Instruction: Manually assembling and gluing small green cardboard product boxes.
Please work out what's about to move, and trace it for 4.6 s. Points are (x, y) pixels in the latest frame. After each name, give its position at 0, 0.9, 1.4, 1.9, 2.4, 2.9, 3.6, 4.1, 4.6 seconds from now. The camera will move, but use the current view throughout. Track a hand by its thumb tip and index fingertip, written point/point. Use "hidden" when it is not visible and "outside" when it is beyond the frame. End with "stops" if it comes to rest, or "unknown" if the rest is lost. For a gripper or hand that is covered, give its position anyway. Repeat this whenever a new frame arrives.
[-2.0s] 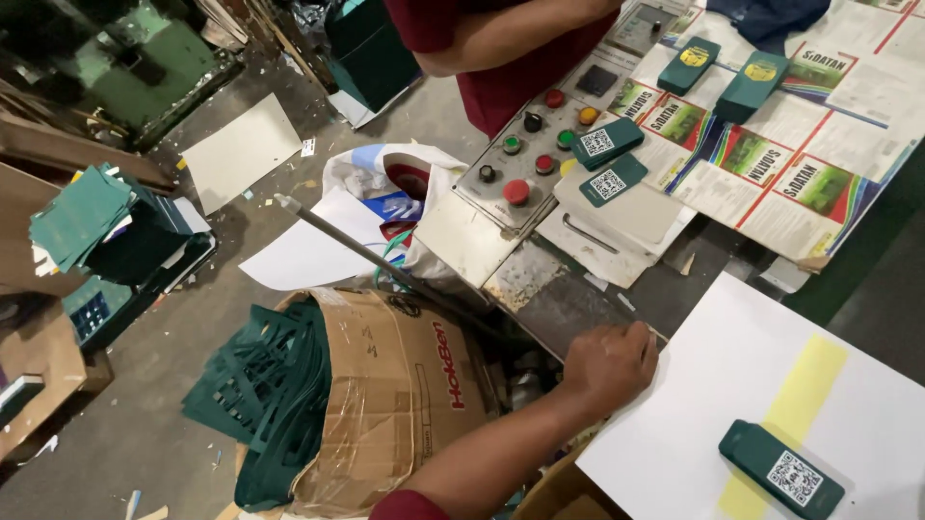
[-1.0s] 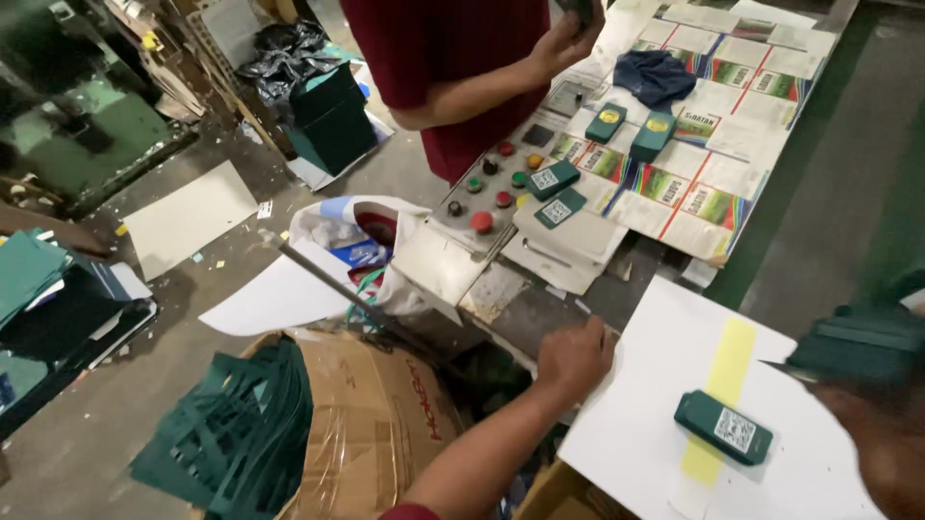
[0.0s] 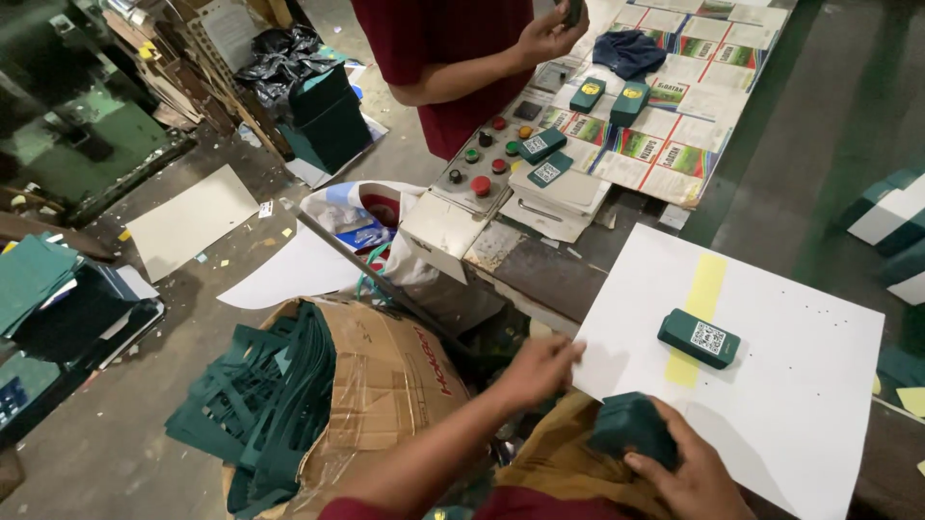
stack of green QR-code cards: (633, 429) (600, 478) (611, 489) (616, 477) (615, 461) (586, 397) (565, 264) stops
left hand: (581, 346)/(575, 367) (600, 432)/(619, 465) (611, 452)/(616, 470) (610, 444)/(612, 455) (607, 466)/(609, 443) (571, 407)/(558, 357) (557, 279)/(555, 243) (559, 280)/(551, 242) (560, 283)/(554, 248)
right hand: (625, 449)/(646, 394) (624, 500)/(607, 456) (639, 513)/(625, 470) (630, 516)/(627, 463) (640, 472)/(638, 424) (597, 414)/(601, 370) (568, 286)/(579, 246) (577, 280)/(580, 245) (584, 286)/(583, 251)

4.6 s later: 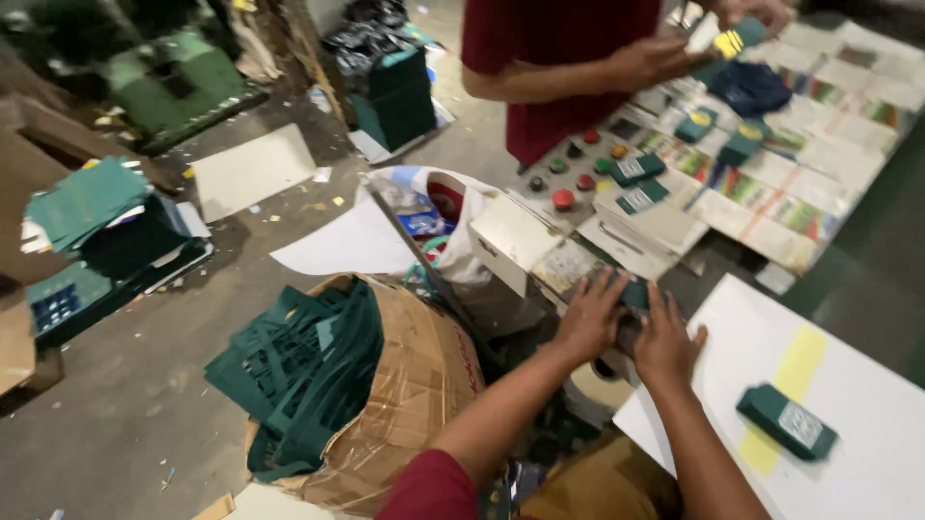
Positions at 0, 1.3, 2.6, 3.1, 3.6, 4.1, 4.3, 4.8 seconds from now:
stack of green QR-code cards: (633, 296) (632, 286) (630, 305) (623, 354) (617, 387) (628, 398) (618, 404) (586, 408)
left hand: (622, 312)/(624, 275) (619, 300)/(620, 266) (617, 316)/(591, 252) (571, 300)/(601, 321) (580, 310)/(613, 352) (595, 311)/(620, 359) (592, 317)/(615, 363) (568, 328)/(590, 375)
right hand: (645, 321)/(653, 284) (639, 313)/(649, 275) (640, 326)/(685, 284) (631, 392)/(663, 356) (618, 426)/(635, 381) (640, 424)/(641, 393) (639, 427)/(634, 395) (617, 423)/(620, 417)

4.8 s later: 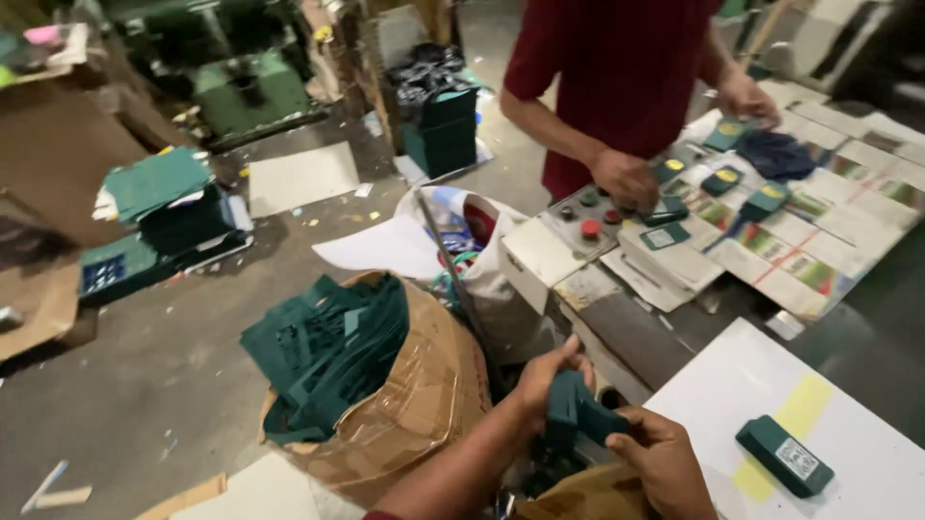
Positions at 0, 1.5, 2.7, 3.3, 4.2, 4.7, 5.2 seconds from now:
stack of green QR-code cards: (578, 412) (604, 410) (614, 413) (608, 415) (604, 406) (611, 408) (621, 394)
left hand: (568, 334)/(584, 380) (613, 339)/(623, 386) (620, 343)/(629, 391) (618, 344)/(625, 394) (627, 340)/(630, 394) (622, 339)/(631, 393) (593, 330)/(607, 366)
right hand: (607, 429)/(610, 425) (651, 434)/(635, 418) (657, 434)/(647, 425) (659, 435)/(652, 422) (667, 429)/(650, 422) (680, 431)/(662, 428) (607, 434)/(654, 383)

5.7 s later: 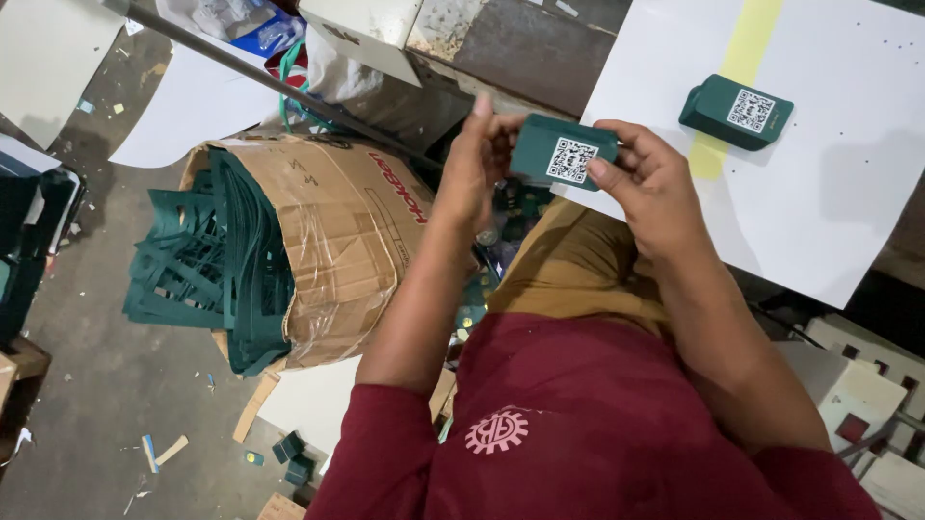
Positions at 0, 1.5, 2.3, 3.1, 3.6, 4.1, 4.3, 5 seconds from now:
stack of green QR-code cards: (564, 153) (542, 45) (532, 48) (536, 55) (546, 59) (541, 58) (539, 53) (532, 61)
left hand: (471, 101)/(529, 126) (525, 76)/(510, 16) (516, 75)/(497, 28) (522, 84)/(507, 40) (530, 85)/(517, 39) (525, 83)/(514, 38) (522, 79)/(511, 32) (515, 88)/(506, 58)
right hand: (589, 164)/(593, 129) (572, 78)/(574, 16) (573, 79)/(568, 22) (582, 84)/(576, 27) (583, 94)/(583, 33) (583, 87)/(577, 26) (587, 90)/(576, 27) (570, 98)/(569, 37)

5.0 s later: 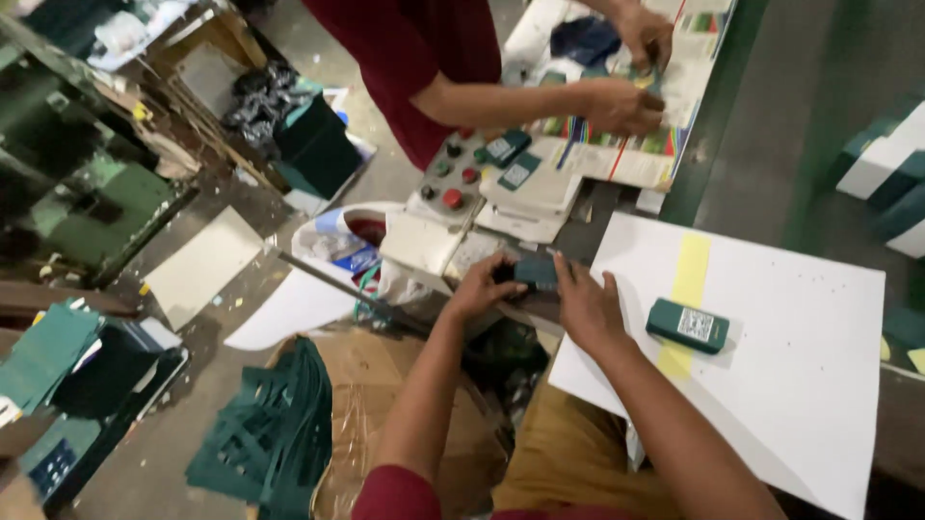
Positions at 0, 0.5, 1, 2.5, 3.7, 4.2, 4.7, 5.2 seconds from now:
stack of green QR-code cards: (535, 273) (537, 270) (538, 274) (569, 283) (702, 335) (703, 288) (691, 307) (697, 303)
left hand: (522, 289)/(516, 270) (524, 286)/(517, 268) (525, 287)/(519, 266) (543, 285)/(541, 274) (662, 312)/(661, 312) (668, 266)/(662, 277) (663, 285)/(654, 299) (693, 324)/(680, 315)
right hand: (565, 298)/(560, 259) (574, 301)/(562, 257) (565, 295)/(560, 256) (604, 298)/(614, 256) (753, 341)/(746, 316) (750, 301)/(746, 285) (733, 318)/(728, 304) (731, 333)/(726, 303)

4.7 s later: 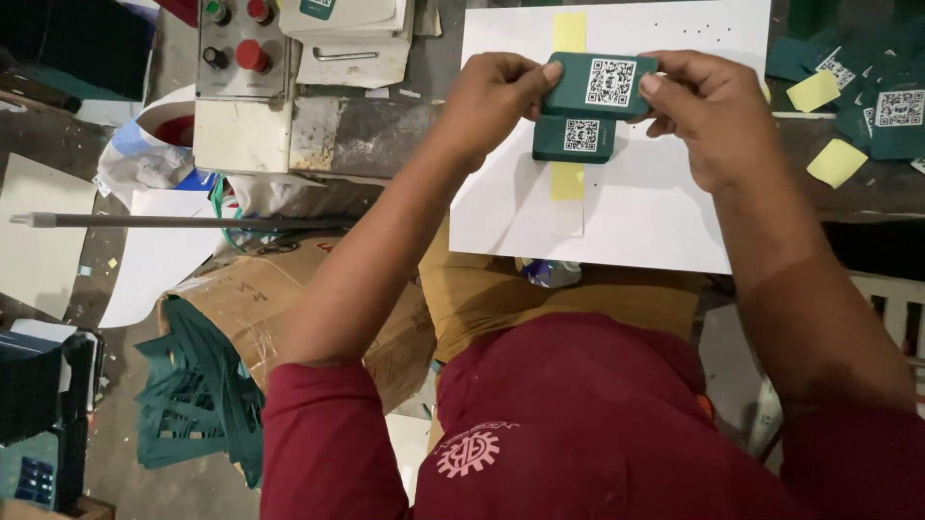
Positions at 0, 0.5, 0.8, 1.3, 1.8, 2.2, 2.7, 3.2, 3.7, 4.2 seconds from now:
stack of green QR-code cards: (598, 85) (603, 79) (614, 111) (609, 165) (606, 95) (588, 107) stops
left hand: (558, 69)/(554, 91) (604, 110)/(588, 102) (611, 157)/(581, 114) (595, 201)/(582, 138) (571, 93)/(557, 108) (560, 99)/(546, 121) (556, 107)/(543, 127) (552, 111)/(538, 129) (554, 108)/(535, 110) (548, 111)/(531, 111)
right hand: (649, 81)/(641, 62) (651, 106)/(639, 65) (639, 154)/(707, 24) (654, 175)/(661, 117) (647, 85)/(644, 68) (624, 94)/(626, 85) (615, 100)/(619, 93) (611, 99)/(627, 112) (598, 100)/(630, 91) (593, 109)/(625, 74)

